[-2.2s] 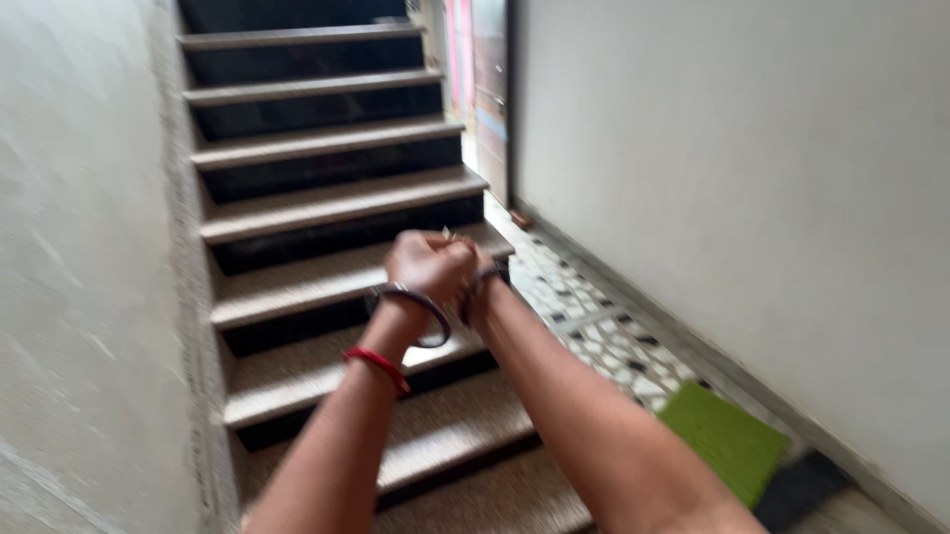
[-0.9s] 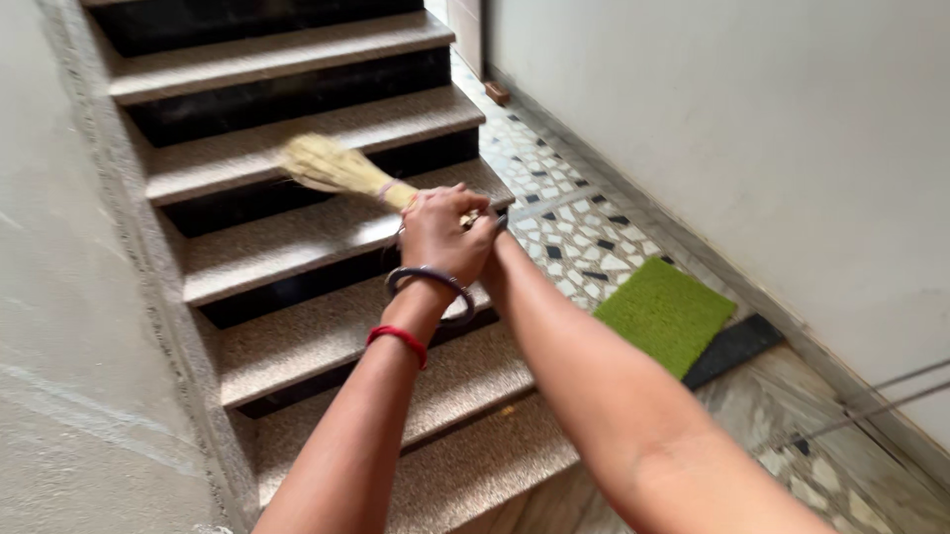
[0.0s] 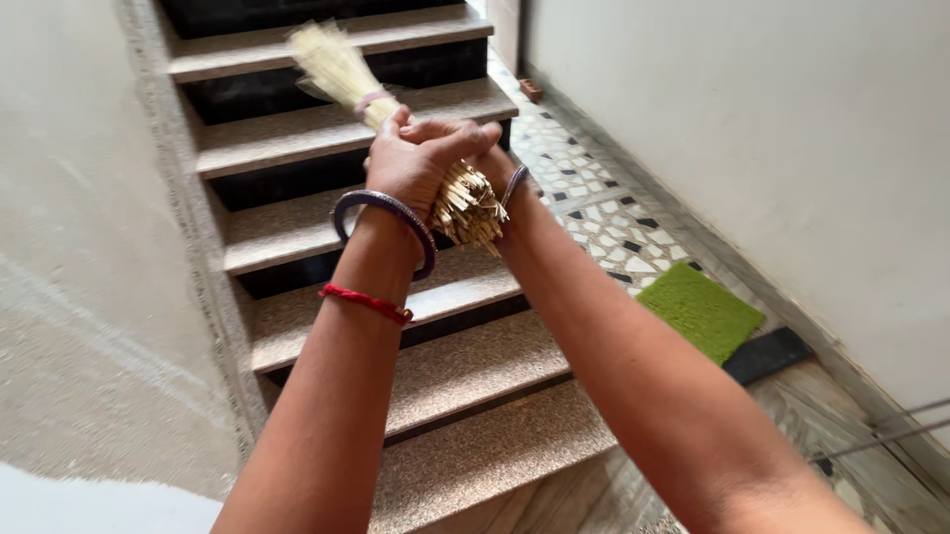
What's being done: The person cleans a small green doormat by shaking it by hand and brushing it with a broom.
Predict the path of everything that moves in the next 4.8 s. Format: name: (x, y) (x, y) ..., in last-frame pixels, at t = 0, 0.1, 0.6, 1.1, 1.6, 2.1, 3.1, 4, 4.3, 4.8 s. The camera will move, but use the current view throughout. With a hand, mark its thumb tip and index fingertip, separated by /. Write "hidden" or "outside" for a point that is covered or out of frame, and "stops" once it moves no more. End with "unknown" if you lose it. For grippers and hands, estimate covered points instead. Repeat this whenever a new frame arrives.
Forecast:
straw hand broom: (380, 113) (324, 140) (398, 215) (554, 193) (397, 150) (363, 212) (374, 311) (526, 293) (595, 283) (455, 326)
left hand: (489, 135)/(403, 114) (442, 155)/(364, 136) (460, 229)/(443, 225) (521, 220)/(522, 203) (410, 184)/(416, 151) (401, 257)/(393, 219) (471, 344)/(442, 323) (571, 339)/(549, 296) (600, 353)/(582, 286) (525, 402)/(480, 325)
right hand: (413, 122)/(397, 135) (370, 142)/(354, 154) (424, 219)/(411, 221) (514, 198)/(504, 194) (392, 160)/(382, 174) (362, 220)/(351, 233) (424, 334)/(414, 347) (539, 313)/(533, 318) (561, 306)/(555, 308) (462, 344)/(444, 356)

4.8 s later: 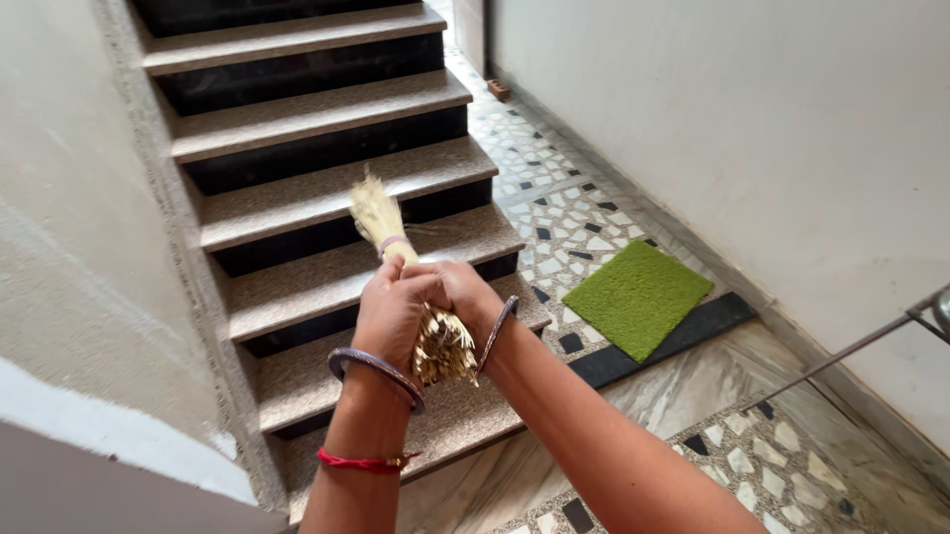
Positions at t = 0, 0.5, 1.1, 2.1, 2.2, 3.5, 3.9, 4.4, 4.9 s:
straw hand broom: (396, 252) (402, 316) (537, 283) (446, 374) (475, 362) (488, 410) (595, 388) (445, 444) (502, 463)
left hand: (442, 294)/(417, 253) (457, 356)/(426, 327) (542, 336)/(528, 299) (519, 423)/(491, 392) (544, 414)/(514, 381) (562, 456)/(530, 426) (627, 459)/(610, 405) (561, 505)/(507, 454) (567, 512)/(538, 479)
right hand: (405, 269)/(393, 280) (434, 335)/(426, 338) (525, 313)/(519, 312) (497, 408)/(488, 410) (523, 403)/(512, 403) (538, 446)/(524, 453) (602, 426)/(591, 425) (507, 489)/(500, 490) (541, 491)/(531, 498)

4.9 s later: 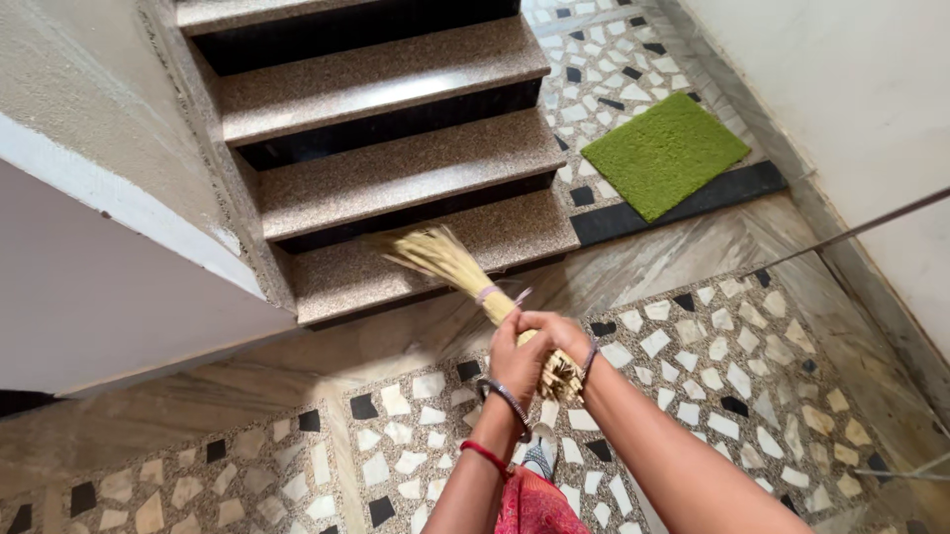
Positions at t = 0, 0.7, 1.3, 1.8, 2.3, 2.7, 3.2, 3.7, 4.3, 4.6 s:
straw hand broom: (487, 295) (527, 347) (435, 363) (537, 325) (723, 285) (649, 317) (669, 272) (661, 262) (632, 181) (620, 167)
left hand: (543, 337)/(520, 311) (588, 397)/(562, 343) (524, 359)/(482, 329) (598, 323)/(598, 325) (732, 326)/(723, 308) (669, 377)/(653, 354) (657, 338)/(636, 313) (653, 310)/(648, 296) (642, 246)/(602, 223) (627, 232)/(593, 212)
right hand: (522, 322)/(512, 328) (543, 374)/(529, 378) (481, 372)/(467, 379) (582, 319)/(571, 326) (713, 305)/(699, 306) (649, 346)/(637, 343) (656, 306)/(652, 305) (643, 282)/(638, 280) (623, 222)/(617, 216) (609, 205)/(606, 200)

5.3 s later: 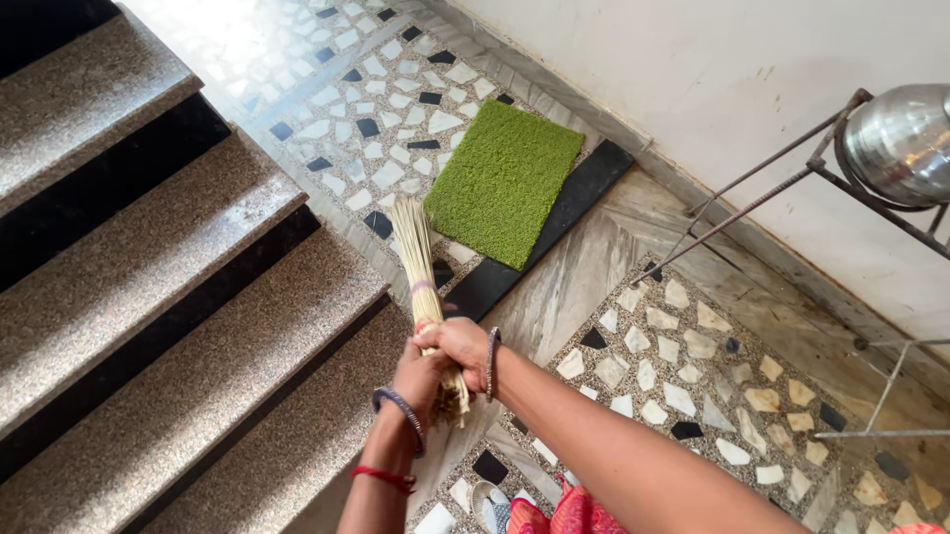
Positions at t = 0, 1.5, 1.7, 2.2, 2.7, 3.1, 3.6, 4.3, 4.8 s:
straw hand broom: (423, 292) (552, 301) (497, 268) (467, 391) (442, 462) (414, 457) (490, 331) stops
left hand: (453, 350)/(439, 329) (612, 396)/(607, 367) (589, 417)/(574, 384) outside outside outside outside (540, 303)/(490, 255) (517, 199)/(477, 172)
right hand: (416, 338)/(415, 337) (580, 344)/(565, 343) (542, 353)/(529, 357) outside outside outside outside (537, 269)/(511, 219) (518, 174)/(502, 134)

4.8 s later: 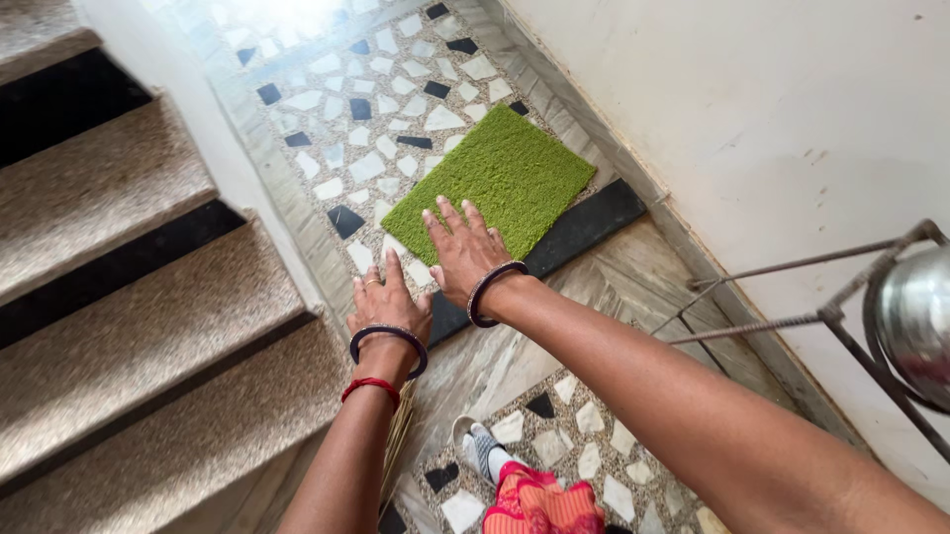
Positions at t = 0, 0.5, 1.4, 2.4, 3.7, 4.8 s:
small green doormat: (491, 193) (491, 193) (491, 193) (491, 193) (448, 136) (410, 113)
left hand: (431, 300)/(389, 252) (429, 235)/(404, 205) (427, 238)/(413, 239) (416, 236)/(395, 248) (393, 144)/(348, 115) (377, 135)/(373, 121)
right hand: (436, 272)/(428, 211) (439, 218)/(433, 178) (451, 224)/(445, 202) (447, 254)/(436, 228) (450, 164)/(445, 163) (432, 77)/(414, 76)

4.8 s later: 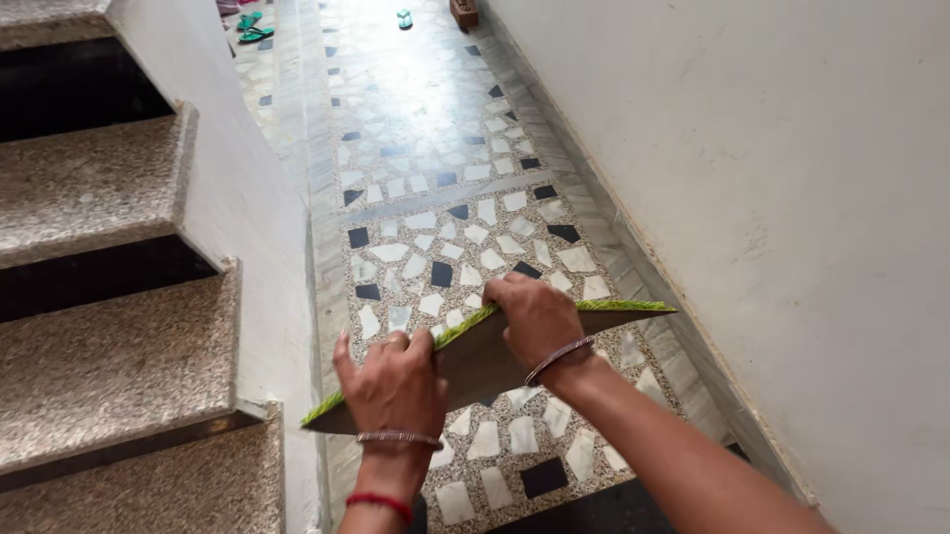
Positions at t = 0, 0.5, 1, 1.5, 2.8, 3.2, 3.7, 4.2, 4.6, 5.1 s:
small green doormat: (475, 356) (448, 347) (426, 352) (341, 344) (393, 274) (314, 331) (299, 274) (409, 262) (269, 317) (306, 245)
left hand: (425, 366)/(424, 349) (390, 351)/(392, 339) (369, 349)/(370, 341) (281, 334)/(281, 334) (351, 274)/(336, 269) (237, 344)/(227, 328) (276, 336)/(266, 317) (366, 265)/(344, 261) (228, 333)/(218, 325) (319, 303)/(302, 299)
right hand: (518, 308)/(494, 301) (485, 296)/(470, 293) (446, 275)/(435, 282) (354, 245)/(344, 254) (375, 184)/(374, 156) (277, 257)/(239, 225) (319, 240)/(313, 215) (380, 180)/(371, 153) (231, 255)/(202, 212) (329, 212)/(318, 183)

